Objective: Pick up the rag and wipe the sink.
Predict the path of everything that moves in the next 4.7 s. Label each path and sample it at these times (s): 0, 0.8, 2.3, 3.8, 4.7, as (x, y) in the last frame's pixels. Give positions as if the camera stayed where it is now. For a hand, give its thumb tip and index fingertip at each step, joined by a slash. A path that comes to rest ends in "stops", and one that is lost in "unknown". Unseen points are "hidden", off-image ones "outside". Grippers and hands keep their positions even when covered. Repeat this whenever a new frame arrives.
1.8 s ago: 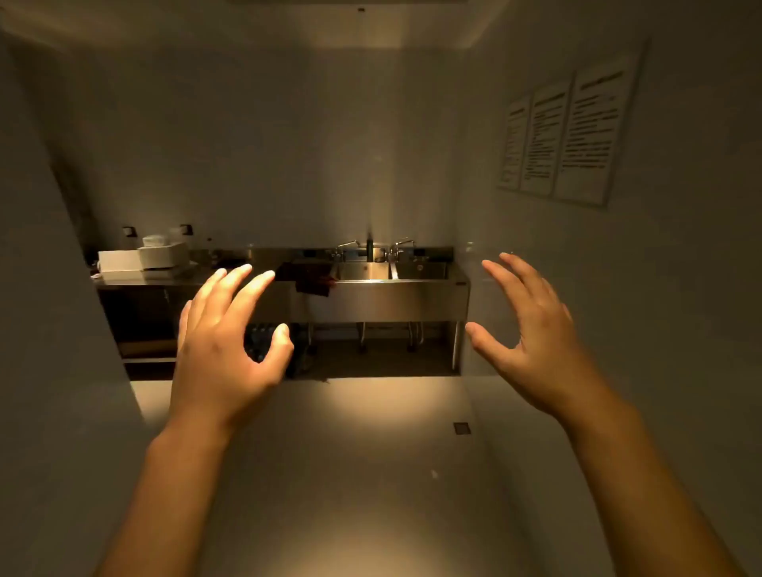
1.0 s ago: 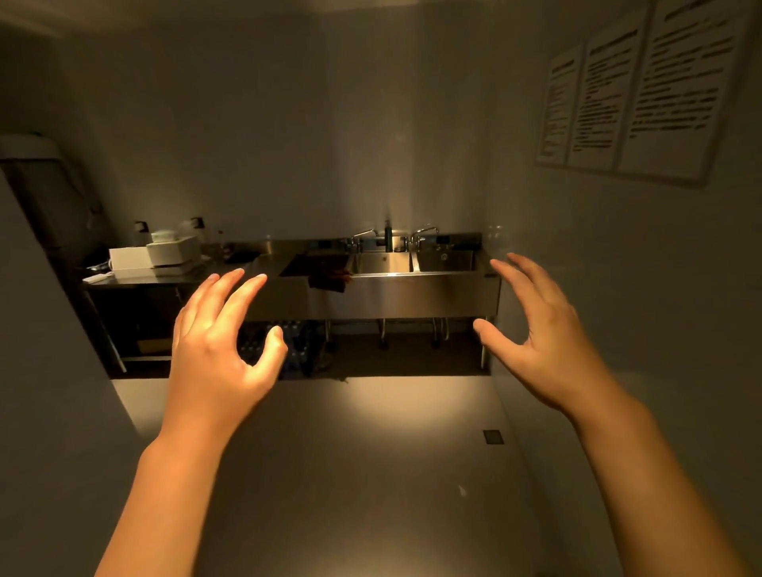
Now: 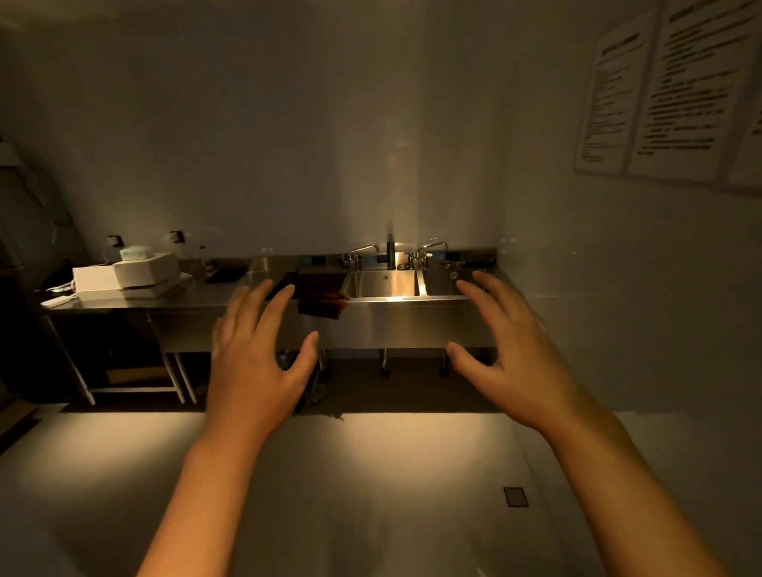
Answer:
left hand: (309, 334)/(289, 287) (299, 263)/(289, 239) (393, 238)/(385, 225) (337, 245)/(331, 237) (322, 237)/(314, 231)
right hand: (449, 341)/(462, 276) (365, 260)/(375, 224) (427, 236)/(430, 217) (361, 236)/(364, 225) (344, 234)/(344, 224)

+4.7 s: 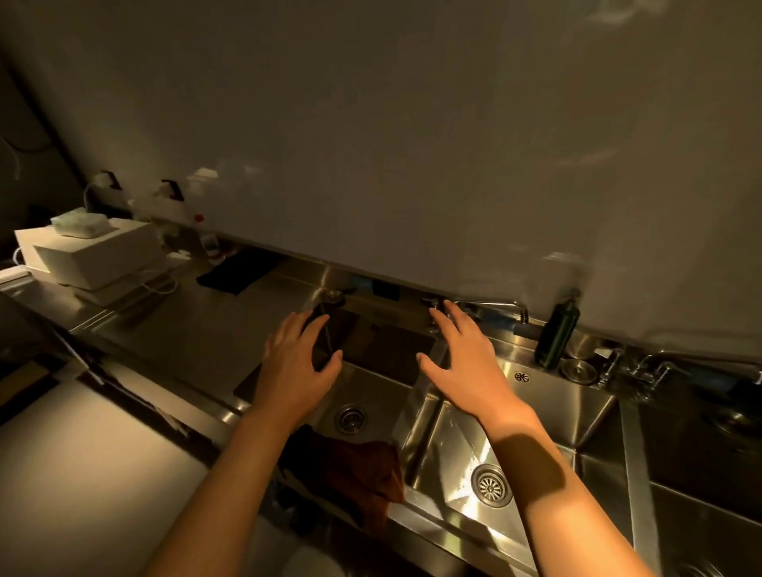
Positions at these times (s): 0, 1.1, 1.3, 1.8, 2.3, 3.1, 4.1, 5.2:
dark red rag: (343, 473) (343, 473) (343, 473) (319, 464) (272, 436) (383, 498) (355, 485) (434, 382)
left hand: (338, 351)/(325, 314) (314, 389)/(321, 368) (304, 414)/(313, 391) (275, 444)/(289, 423) (224, 428)/(236, 405) (337, 466)/(354, 449) (307, 463)/(323, 430) (381, 448)/(397, 425)
right hand: (419, 353)/(434, 305) (356, 413)/(382, 393) (333, 440)/(363, 417) (281, 457)/(312, 424) (241, 435)/(253, 406) (348, 484)/(358, 457) (335, 471)/(348, 441) (410, 383)/(416, 370)

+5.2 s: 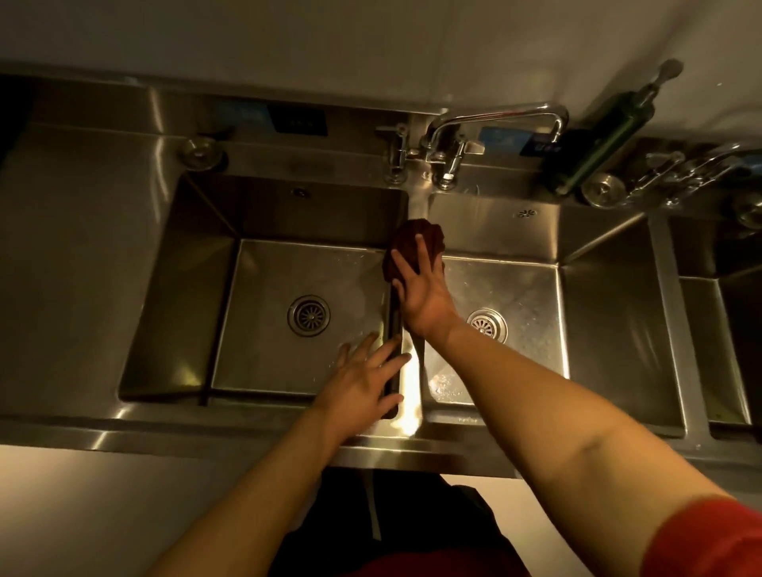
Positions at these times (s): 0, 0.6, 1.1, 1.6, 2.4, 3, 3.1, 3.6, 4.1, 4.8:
dark red rag: (414, 250) (409, 283) (393, 406) (231, 322) (174, 276) (206, 282) (202, 307) (173, 337) (227, 384) (266, 387)
left hand: (400, 396)/(407, 354) (380, 429)/(396, 384) (282, 455)/(304, 413) (170, 356)/(179, 316) (137, 281)/(129, 250) (152, 284)/(131, 251) stops
right hand: (399, 279)/(398, 254) (399, 313)/(396, 282) (375, 433)/(372, 390) (248, 339)/(243, 312) (167, 280)/(174, 260) (205, 276)/(221, 263) (201, 302)/(217, 287) (171, 364)/(176, 325) (181, 389)/(197, 382) (232, 389)/(236, 396)

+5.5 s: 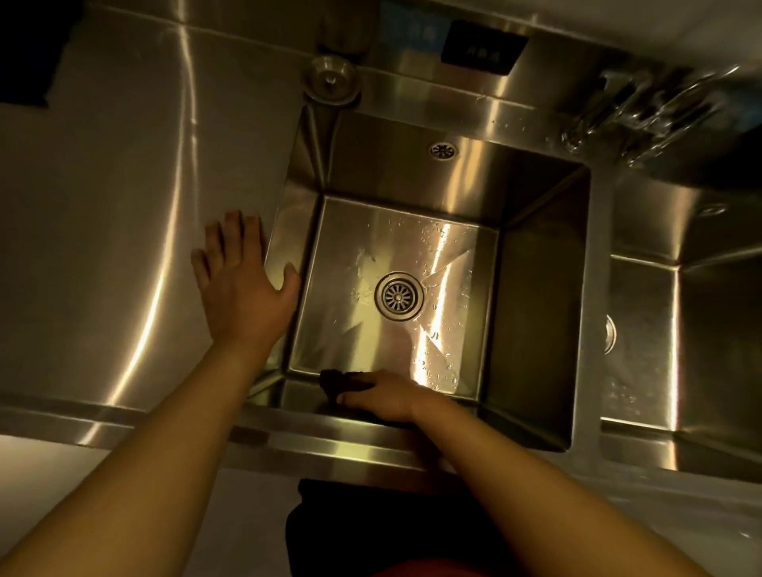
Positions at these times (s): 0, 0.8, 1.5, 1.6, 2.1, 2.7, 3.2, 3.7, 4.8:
dark red rag: (351, 388) (490, 367) (511, 244) (500, 288) (469, 306) (420, 184) (454, 195) (469, 189) (429, 217)
right hand: (339, 399)/(341, 383) (488, 398)/(479, 383) (512, 282)/(500, 257) (502, 319)/(490, 296) (466, 330)/(459, 317) (441, 206)/(420, 203) (479, 219)/(456, 215) (489, 212)/(466, 206) (435, 246)/(418, 225)

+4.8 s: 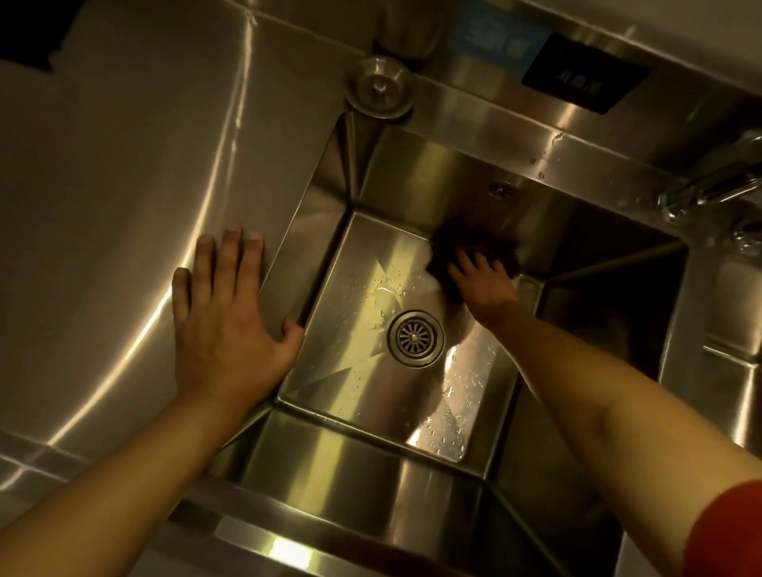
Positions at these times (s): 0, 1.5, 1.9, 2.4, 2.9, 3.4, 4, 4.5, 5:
dark red rag: (467, 256) (470, 316) (431, 281) (407, 408) (484, 303) (440, 399) (486, 315) (431, 420) (352, 381)
right hand: (468, 291)/(453, 263) (476, 348)/(473, 309) (416, 311)/(416, 271) (414, 442)/(393, 411) (486, 335)/(493, 297) (443, 434)/(441, 393) (492, 328)/(500, 297) (434, 448)/(415, 412) (353, 403)/(338, 373)

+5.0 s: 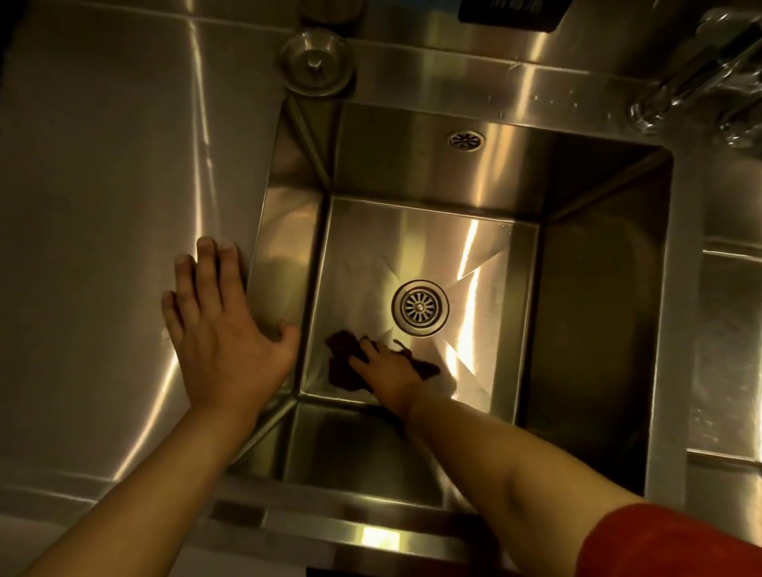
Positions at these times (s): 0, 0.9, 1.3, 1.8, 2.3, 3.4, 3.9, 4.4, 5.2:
dark red rag: (367, 362) (481, 302) (403, 373) (368, 263) (483, 304) (480, 239) (504, 266) (415, 374) (406, 480)
left hand: (284, 320)/(220, 246) (283, 324)/(221, 248) (288, 321)/(221, 247) (279, 321)/(219, 247) (284, 322)/(220, 246) (283, 324)/(219, 248) (284, 322)/(221, 247) (283, 328)/(224, 251) (311, 476)/(301, 400)
right hand: (372, 382)/(352, 357) (485, 350)/(483, 299) (425, 401)/(392, 383) (382, 290)/(353, 263) (495, 341)/(484, 296) (476, 272)/(481, 224) (497, 286)/(520, 261) (423, 382)/(426, 378) (411, 540)/(419, 468)

